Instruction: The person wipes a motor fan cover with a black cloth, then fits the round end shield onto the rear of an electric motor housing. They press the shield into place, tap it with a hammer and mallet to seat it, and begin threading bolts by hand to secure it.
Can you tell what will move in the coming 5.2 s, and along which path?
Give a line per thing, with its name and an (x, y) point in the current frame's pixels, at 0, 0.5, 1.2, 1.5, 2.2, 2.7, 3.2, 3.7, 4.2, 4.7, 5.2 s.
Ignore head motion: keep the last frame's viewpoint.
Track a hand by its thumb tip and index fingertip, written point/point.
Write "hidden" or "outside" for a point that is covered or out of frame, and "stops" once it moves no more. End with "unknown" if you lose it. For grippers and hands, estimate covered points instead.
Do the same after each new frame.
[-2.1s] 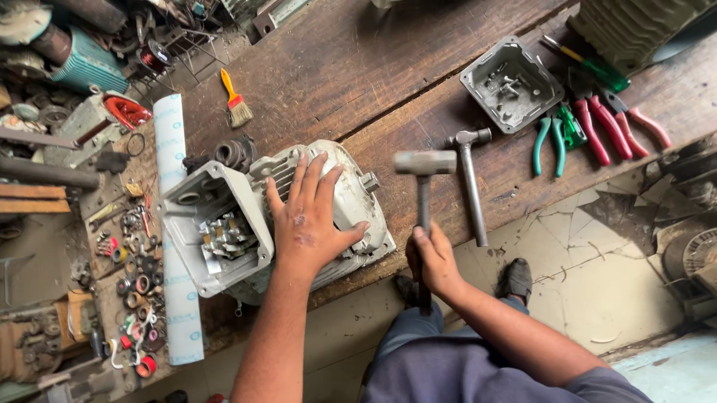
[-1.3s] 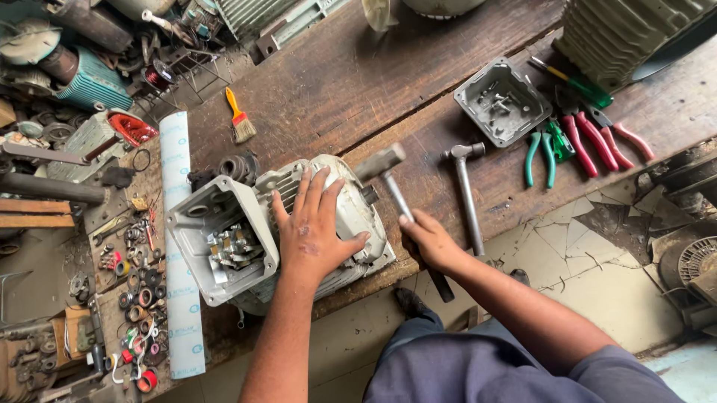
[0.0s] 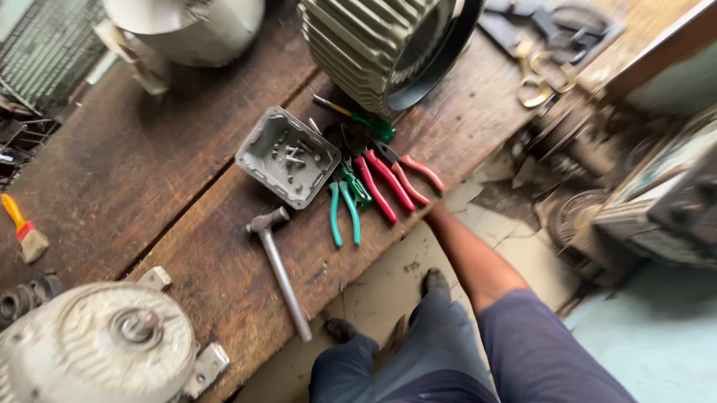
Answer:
grey finned electric motor: (90, 353) (90, 353) (105, 360) (108, 333) (88, 315) (83, 318) (72, 326) (80, 318) (83, 311) (55, 323) (63, 327)
small steel bolt: hidden hidden hidden hidden hidden hidden hidden hidden hidden (160, 351) (139, 356)
right hand: (392, 190)/(399, 175) (390, 227)/(389, 214) (37, 306)/(56, 287) (111, 281)/(131, 257) (117, 348)/(100, 282) (109, 358)/(111, 285) (114, 358)/(112, 286) (273, 265)/(274, 243) (296, 150)/(281, 138) (171, 342)/(160, 339) (146, 355)/(137, 362)

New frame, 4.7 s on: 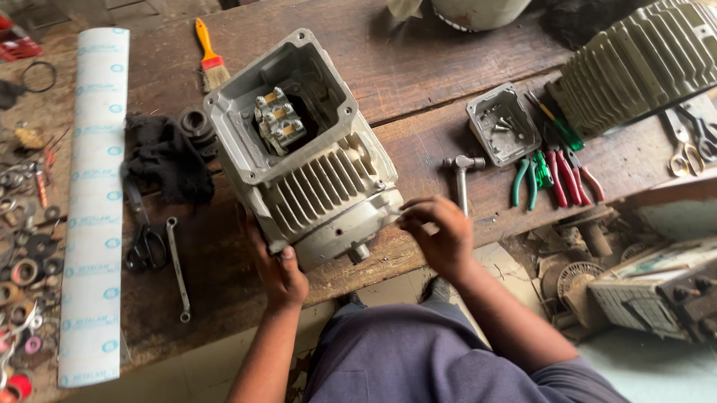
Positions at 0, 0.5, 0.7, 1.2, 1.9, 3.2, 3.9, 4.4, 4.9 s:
small steel bolt: (397, 218) (387, 209) (384, 211) (387, 208) (390, 213) stops
left hand: (287, 250)/(249, 207) (299, 262)/(254, 210) (302, 263)/(256, 211) (303, 268)/(257, 213) (301, 267)/(258, 211) (301, 275)/(276, 222) (303, 267)/(274, 220) (300, 267)/(272, 222) (295, 263)/(273, 220)
right hand: (405, 216)/(411, 208) (396, 215)/(407, 215) (398, 230)/(400, 217) (415, 225)/(408, 217) (405, 225)/(411, 216) (415, 215)/(417, 215) (413, 211)/(414, 208) (402, 213)/(408, 210) (400, 213)/(406, 210)

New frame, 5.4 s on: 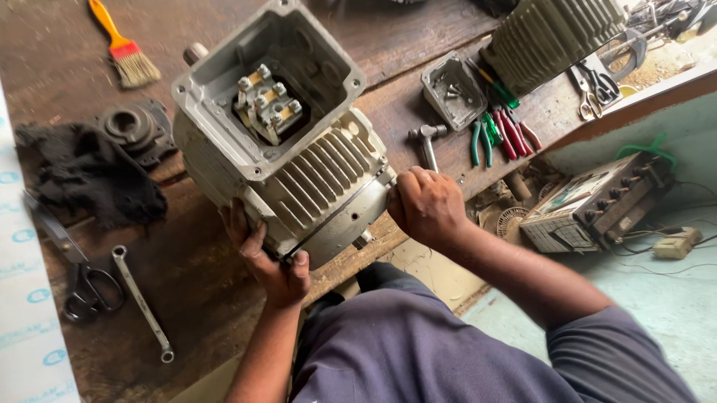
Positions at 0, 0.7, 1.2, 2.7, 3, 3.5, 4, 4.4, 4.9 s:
small steel bolt: hidden hidden hidden hidden (312, 257) (327, 258) (325, 256) (316, 260) (316, 260)
left hand: (302, 254)/(262, 220) (303, 255)/(258, 217) (291, 252)/(250, 217) (259, 283)/(248, 274) (277, 262)/(276, 250) (311, 279)/(316, 265) (288, 267)/(289, 238) (290, 256)/(291, 230) (281, 262)/(284, 230)
right hand: (392, 190)/(404, 187) (385, 190)/(396, 185) (416, 162)/(424, 158) (407, 180)/(411, 168) (330, 271)/(329, 260) (330, 271)/(337, 266) (328, 268)/(334, 257) (315, 268)/(325, 262) (314, 265)/(323, 264)

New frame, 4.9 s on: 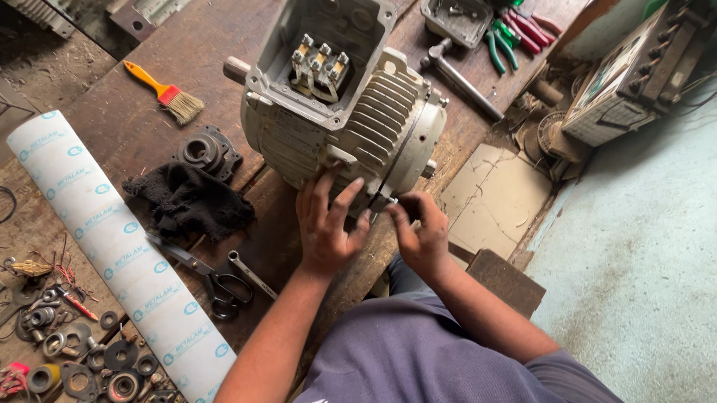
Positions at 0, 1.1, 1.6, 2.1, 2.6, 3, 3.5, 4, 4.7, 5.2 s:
small steel bolt: (392, 201) (392, 198) (391, 197) (374, 213) (366, 211) (366, 211) (365, 211) (366, 213) (363, 215) (357, 219)
left hand: (365, 211)/(359, 181) (386, 206)/(394, 205) (386, 202)/(391, 207) (373, 211)/(383, 216) (367, 213)/(364, 215) (366, 213)/(364, 216) (367, 211)/(370, 218) (368, 215)/(362, 217) (368, 219)/(363, 223) (356, 223)/(360, 221)
right hand: (392, 206)/(400, 203) (397, 201)/(403, 196) (400, 205)/(397, 192) (414, 198)/(402, 188) (399, 198)/(379, 194) (398, 198)/(377, 196) (400, 201)/(377, 195) (402, 202)/(379, 197) (404, 205)/(378, 198) (408, 209)/(385, 198)

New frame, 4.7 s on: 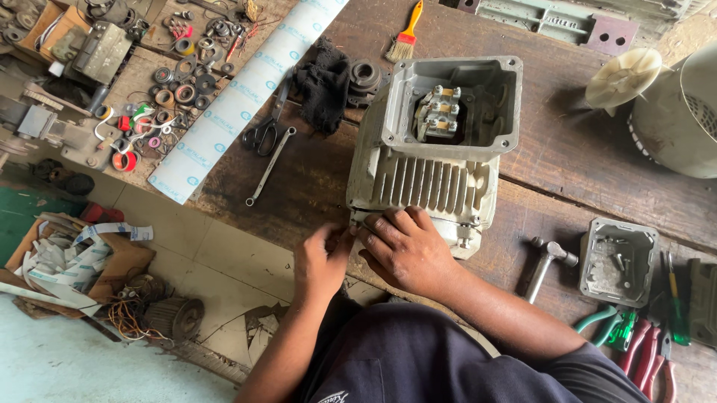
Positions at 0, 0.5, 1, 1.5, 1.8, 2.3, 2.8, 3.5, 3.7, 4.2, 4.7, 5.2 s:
left hand: (351, 233)/(348, 231) (347, 225)/(352, 230) (348, 233)/(342, 225) (346, 232)/(342, 223) (349, 230)/(345, 226) (348, 223)/(344, 221) (350, 227)/(348, 227) (351, 228)/(346, 226) (353, 235)/(346, 226) (357, 226)/(356, 235) (364, 240)/(357, 236) (359, 237)/(352, 234)
right hand: (367, 256)/(364, 229) (362, 259)/(366, 233) (362, 259)/(364, 233) (364, 260)/(363, 233) (364, 260)/(363, 234) (365, 262)/(359, 223) (366, 258)/(382, 206) (367, 260)/(365, 216) (370, 259)/(364, 232) (377, 252)/(373, 229) (381, 250)/(379, 228) (388, 256)/(390, 238)

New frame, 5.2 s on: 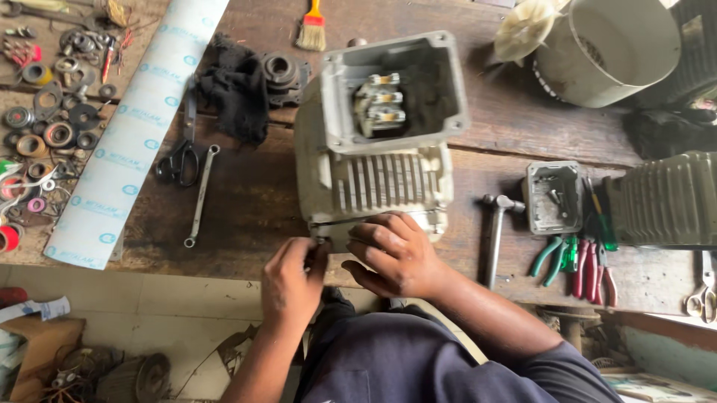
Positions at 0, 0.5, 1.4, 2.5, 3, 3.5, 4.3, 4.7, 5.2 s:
left hand: (324, 247)/(315, 246) (306, 240)/(299, 240) (296, 235)/(297, 228) (307, 252)/(303, 224) (300, 255)/(300, 227) (305, 253)/(298, 220) stops
right hand: (360, 260)/(359, 243) (434, 240)/(419, 228) (428, 235)/(412, 213) (436, 238)/(418, 208) (435, 230)/(415, 209) (407, 230)/(396, 227) (411, 231)/(397, 229) (410, 232)/(398, 231) (425, 246)/(429, 237)

